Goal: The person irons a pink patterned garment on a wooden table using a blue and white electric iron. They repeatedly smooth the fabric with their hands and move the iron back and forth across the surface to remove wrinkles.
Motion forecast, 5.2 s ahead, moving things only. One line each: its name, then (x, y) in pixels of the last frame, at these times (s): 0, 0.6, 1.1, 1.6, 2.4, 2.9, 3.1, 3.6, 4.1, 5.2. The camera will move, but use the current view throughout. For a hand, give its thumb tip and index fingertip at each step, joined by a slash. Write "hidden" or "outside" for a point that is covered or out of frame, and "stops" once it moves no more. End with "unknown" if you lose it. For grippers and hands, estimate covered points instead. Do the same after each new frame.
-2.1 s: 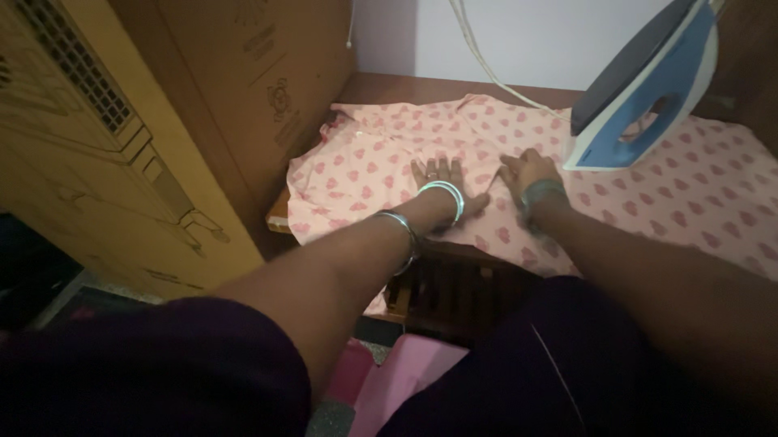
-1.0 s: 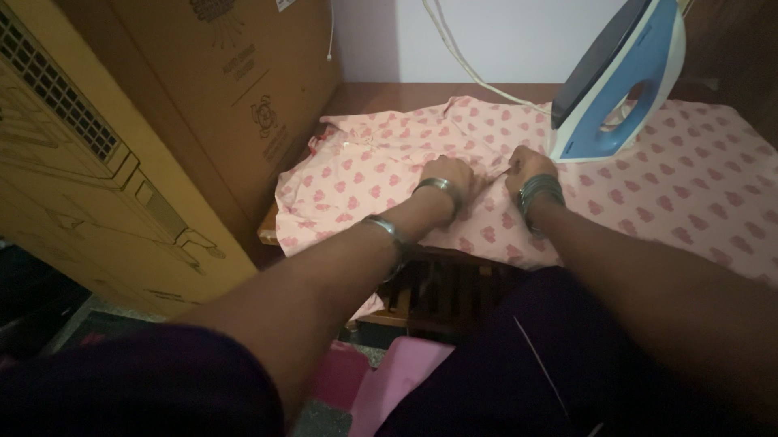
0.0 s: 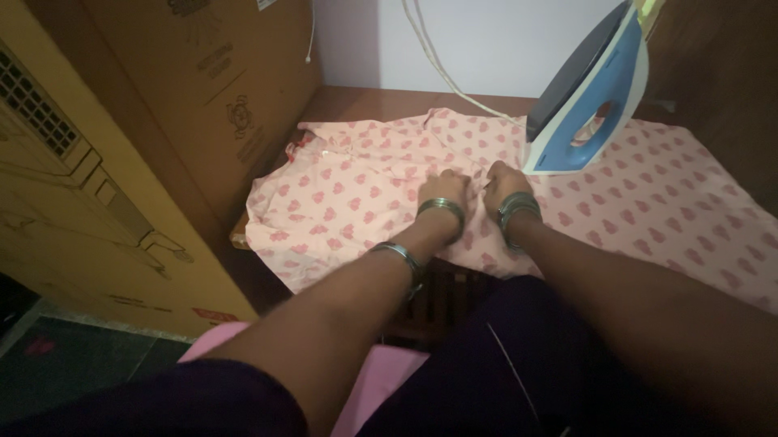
blue and white electric iron: (588, 100) (588, 100) (585, 93) (497, 105) (446, 135) (438, 124) (440, 126) (442, 114) (449, 147) (439, 112)
pink heart-patterned garment: (498, 200) (498, 195) (465, 191) stops
left hand: (468, 198)/(465, 185) (475, 215)/(482, 179) (477, 211)/(478, 187) (465, 213)/(487, 193) (468, 211)/(482, 197) (464, 218)/(484, 201) stops
right hand: (493, 183)/(492, 178) (490, 181)/(484, 178) (565, 121)/(567, 105) (512, 83)/(495, 69) (450, 123)/(431, 108) (436, 121)/(424, 93) (440, 121)/(424, 94) (470, 109)/(438, 86) (462, 146)/(429, 124) (426, 101)/(424, 82)

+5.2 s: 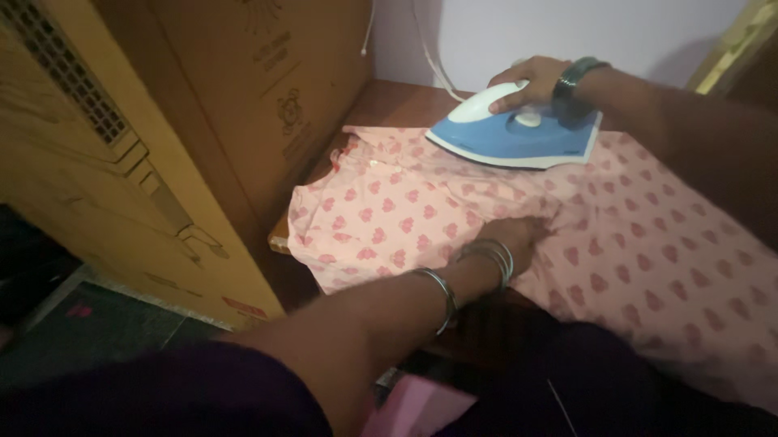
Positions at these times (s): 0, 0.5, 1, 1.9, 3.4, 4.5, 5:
blue and white electric iron: (513, 129) (522, 163) (494, 137) (497, 143) (514, 140) (498, 164) (490, 148)
left hand: (526, 244)/(553, 229) (532, 245)/(556, 232) (531, 251)/(559, 231) (416, 149)/(411, 128) (419, 152)/(413, 136) (421, 152)/(417, 137) (398, 159)/(400, 141)
right hand: (496, 114)/(493, 91) (504, 158)/(490, 135) (463, 127)/(468, 105) (466, 126)/(478, 114) (474, 118)/(499, 103) (493, 165)/(482, 138) (452, 138)/(472, 118)

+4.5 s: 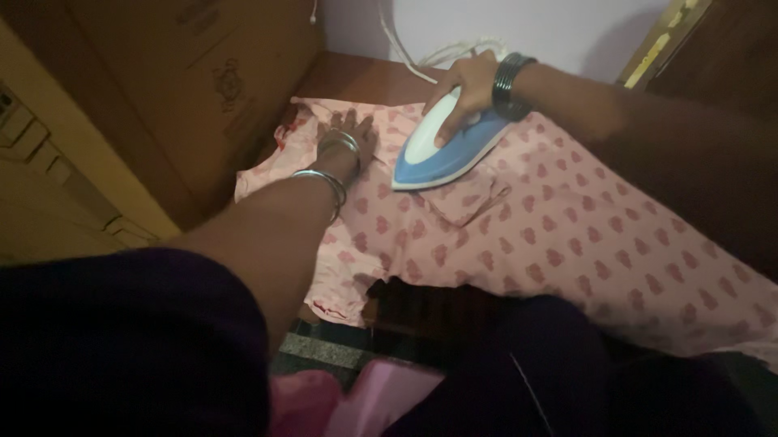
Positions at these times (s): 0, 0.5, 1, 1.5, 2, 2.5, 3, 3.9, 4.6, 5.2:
blue and white electric iron: (450, 141) (444, 125) (439, 121) (447, 143) (439, 120) (452, 128) (460, 133) (494, 129) (438, 123) (439, 120)
left hand: (375, 130)/(371, 113) (351, 137)/(352, 117) (349, 137)/(353, 118) (357, 139)/(350, 118) (357, 140)/(349, 119) (352, 135)/(351, 119) (351, 133)/(349, 116) (336, 136)/(335, 111) (357, 144)/(361, 125) (353, 145)/(358, 127)
right hand: (444, 141)/(434, 113) (404, 114)/(425, 93) (401, 114)/(421, 85) (442, 142)/(427, 120) (400, 114)/(423, 94) (430, 125)/(436, 101) (437, 130)/(442, 101) (472, 125)/(477, 92) (416, 121)/(420, 89) (473, 131)/(487, 132)

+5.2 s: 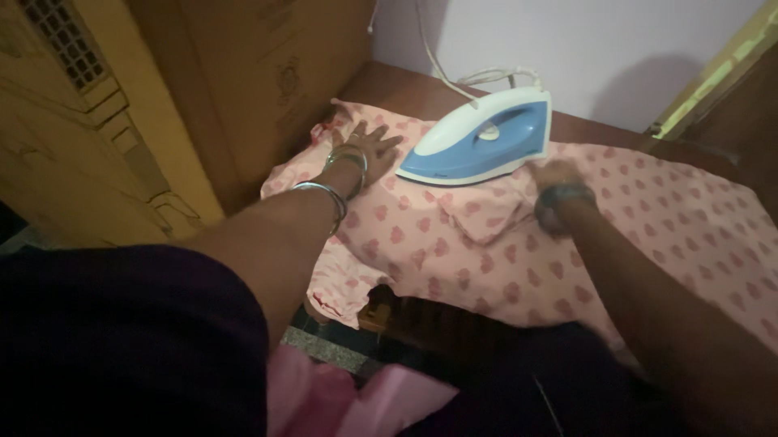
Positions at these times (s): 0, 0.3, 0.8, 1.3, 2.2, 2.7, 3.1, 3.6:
blue and white electric iron: (479, 138) (479, 138) (479, 138) (475, 143) (506, 146) (568, 151) (581, 158) (606, 196)
left hand: (395, 154)/(400, 137) (399, 153)/(402, 135) (398, 152)/(402, 135) (393, 149)/(393, 133) (400, 148)/(391, 126) (398, 148)/(396, 128) (443, 121)/(441, 114) (592, 28)/(536, 22)
right hand: (515, 153)/(527, 156) (522, 204)/(539, 203) (469, 246)/(464, 230) (464, 113)/(482, 100) (493, 124)/(513, 104) (544, 123)/(570, 110) (569, 131)/(586, 108) (570, 256)/(580, 238)

